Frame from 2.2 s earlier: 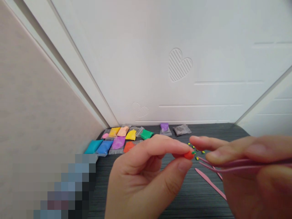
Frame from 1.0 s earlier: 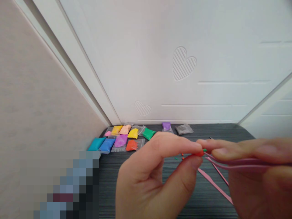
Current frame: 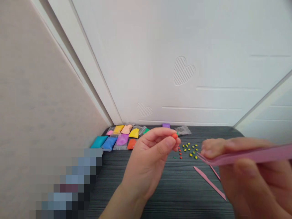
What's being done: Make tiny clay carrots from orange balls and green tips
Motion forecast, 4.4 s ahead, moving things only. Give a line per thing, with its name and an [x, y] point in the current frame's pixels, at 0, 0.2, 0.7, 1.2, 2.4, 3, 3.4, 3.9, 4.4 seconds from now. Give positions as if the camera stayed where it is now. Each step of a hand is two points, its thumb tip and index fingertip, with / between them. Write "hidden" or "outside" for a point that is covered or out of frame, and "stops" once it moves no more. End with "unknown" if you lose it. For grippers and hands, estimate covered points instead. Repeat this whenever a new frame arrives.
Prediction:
pink tweezers: [251, 156] [206, 149] [184, 173] [181, 176] stops
tiny orange clay carrot with green tip: [175, 136] [166, 153] [167, 151] [177, 145] stops
left hand: [171, 140]/[172, 133] [166, 155]/[168, 152] [167, 152]/[169, 151] [176, 145]/[176, 145] [174, 145]/[174, 145] unknown
right hand: [235, 160]/[226, 147] [196, 159]/[192, 153] [187, 180]/[181, 172] [185, 182]/[181, 177] [185, 183]/[179, 177] [185, 183]/[180, 180] stops

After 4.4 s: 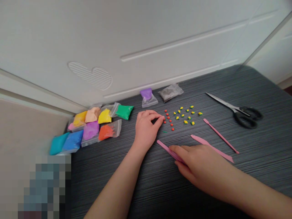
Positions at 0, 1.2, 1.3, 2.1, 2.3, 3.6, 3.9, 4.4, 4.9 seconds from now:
pink tweezers: [173, 155] [174, 155] [173, 155] [174, 155] [173, 155] [174, 155] [174, 154] [233, 128] [164, 142]
zip bag of orange clay: [109, 131] [109, 131] [109, 131] [109, 131] [109, 131] [109, 131] [109, 131] [109, 131] [98, 134]
left hand: [163, 117]/[163, 118] [162, 120]/[165, 117] [162, 120]/[165, 118] [162, 120]/[164, 118] [163, 120]/[165, 118] [162, 120]/[164, 118] [160, 118]/[162, 117] [154, 116]/[157, 115] [122, 135]/[126, 127]
right hand: [180, 161]/[174, 157] [180, 162]/[174, 157] [180, 161]/[174, 158] [180, 162]/[173, 157] [180, 162]/[173, 157] [180, 161]/[174, 157] [181, 160]/[174, 156] [225, 152]/[216, 135] [183, 153]/[171, 151]

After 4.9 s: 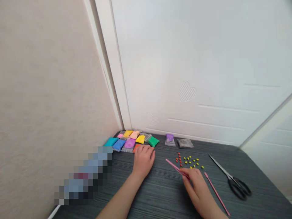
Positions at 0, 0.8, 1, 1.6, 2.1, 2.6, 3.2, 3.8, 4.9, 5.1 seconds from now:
pink tweezers: [177, 169] [172, 174] stops
zip bag of orange clay: [136, 148] [153, 160] [154, 171] [161, 162] [159, 162] [160, 162] [157, 160] [157, 161] [161, 155] [161, 155]
left hand: [156, 153]/[158, 150] [150, 151]/[151, 153] [158, 159]/[158, 162] [157, 159]/[162, 155] [158, 159]/[159, 156] [157, 155]/[160, 154] [158, 157]/[159, 154] [158, 157]/[159, 154] [163, 163]/[164, 163] [163, 163]/[164, 166]
right hand: [188, 178]/[181, 173] [179, 168]/[175, 168] [168, 160]/[165, 160] [171, 160]/[170, 162] [169, 161]/[168, 162] [170, 160]/[169, 164] [170, 162]/[166, 162] [167, 165]/[166, 168] stops

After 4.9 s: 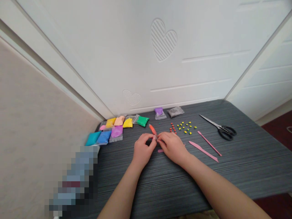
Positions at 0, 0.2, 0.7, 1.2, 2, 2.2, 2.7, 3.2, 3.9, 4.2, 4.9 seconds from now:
left hand: [156, 139]/[157, 139] [156, 139]/[158, 141] [156, 141]/[157, 143] [156, 142]/[158, 144] [156, 139]/[159, 140] [157, 140]/[159, 142] [157, 141]/[159, 144] [157, 141]/[157, 146] [155, 140]/[157, 144] [157, 140]/[157, 142] [157, 143]/[158, 147]
right hand: [159, 141]/[159, 142] [160, 141]/[159, 142] [161, 139]/[159, 139] [161, 138]/[160, 140] [160, 140]/[157, 139] [160, 140]/[157, 139] [159, 139]/[159, 141] [159, 139]/[159, 142] [158, 141]/[156, 141] [159, 140]/[157, 141] [162, 135]/[161, 136]

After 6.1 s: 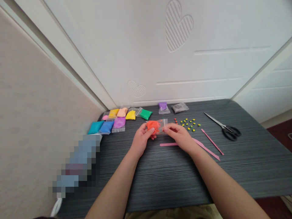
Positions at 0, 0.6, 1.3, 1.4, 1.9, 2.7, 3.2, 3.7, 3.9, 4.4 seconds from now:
zip bag of orange clay: [155, 127] [155, 131] [159, 133] [159, 132] [158, 135] stops
left hand: [155, 129]/[155, 125] [162, 137]/[158, 123] [162, 138]/[162, 126] [162, 139]/[161, 124] [160, 138]/[160, 129] stops
right hand: [165, 130]/[163, 132] [162, 132]/[159, 134] [164, 134]/[159, 133] [164, 134]/[159, 131] [162, 137]/[157, 133] [162, 135]/[158, 133] [162, 136]/[159, 135] [164, 135]/[161, 135] [163, 137]/[160, 136] [163, 136]/[162, 138]

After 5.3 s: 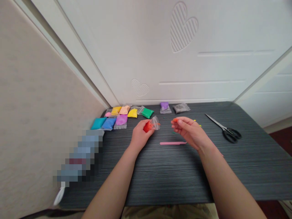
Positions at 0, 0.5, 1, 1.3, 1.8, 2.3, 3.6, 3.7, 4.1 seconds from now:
zip bag of orange clay: [151, 125] [152, 126] [151, 126] [151, 125] [149, 125] [148, 125] [155, 130] [152, 127] [145, 123]
small lump of orange clay: [175, 120] [172, 125] [173, 127] [173, 128] [181, 122] [168, 126] [164, 136] [163, 136] hidden
left hand: [154, 129]/[152, 121] [156, 130]/[153, 122] [155, 129]/[151, 121] [155, 129]/[151, 121] [153, 128]/[149, 120] [153, 128]/[149, 120] [156, 131]/[157, 124] [155, 129]/[155, 122] [149, 125]/[146, 119]
right hand: [178, 122]/[174, 121] [171, 124]/[172, 129] [170, 125]/[168, 123] [173, 122]/[172, 130] [182, 120]/[185, 119] [171, 126]/[169, 127] [165, 131]/[163, 131] [166, 129]/[165, 129] [163, 136]/[161, 136]

